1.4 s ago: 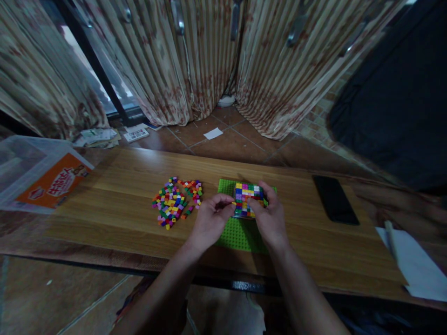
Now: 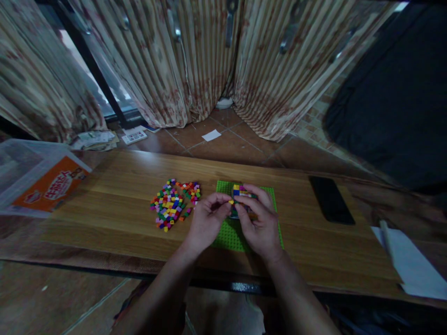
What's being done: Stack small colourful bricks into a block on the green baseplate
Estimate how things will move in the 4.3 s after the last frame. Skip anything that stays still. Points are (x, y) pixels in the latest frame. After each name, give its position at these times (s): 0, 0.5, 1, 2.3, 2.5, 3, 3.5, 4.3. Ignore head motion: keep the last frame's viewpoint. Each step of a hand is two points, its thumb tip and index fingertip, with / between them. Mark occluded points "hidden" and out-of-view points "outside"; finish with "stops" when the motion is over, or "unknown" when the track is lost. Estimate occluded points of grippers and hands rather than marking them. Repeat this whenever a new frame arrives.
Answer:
small yellow brick: (231, 202) (233, 202) (245, 200) hidden hidden hidden hidden hidden
black smartphone: (331, 200) (331, 200) (331, 200) (331, 200) (331, 200) (331, 200) (331, 195) (323, 208)
right hand: (240, 206)/(234, 200) (238, 206)/(232, 202) (250, 202)/(245, 199) (244, 207)/(240, 207) (245, 207)/(239, 209) (263, 199)/(258, 194) (324, 202)/(364, 198) (305, 212)/(336, 212)

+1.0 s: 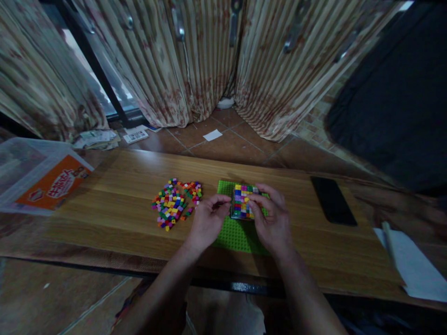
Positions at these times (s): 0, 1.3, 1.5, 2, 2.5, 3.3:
black smartphone: (333, 201) (333, 201) (333, 201) (333, 201) (332, 196) (323, 209)
right hand: (252, 202)/(247, 199) (246, 207)/(241, 207) (246, 206)/(241, 209) (265, 199)/(259, 194) (325, 203)/(366, 199) (306, 212)/(338, 213)

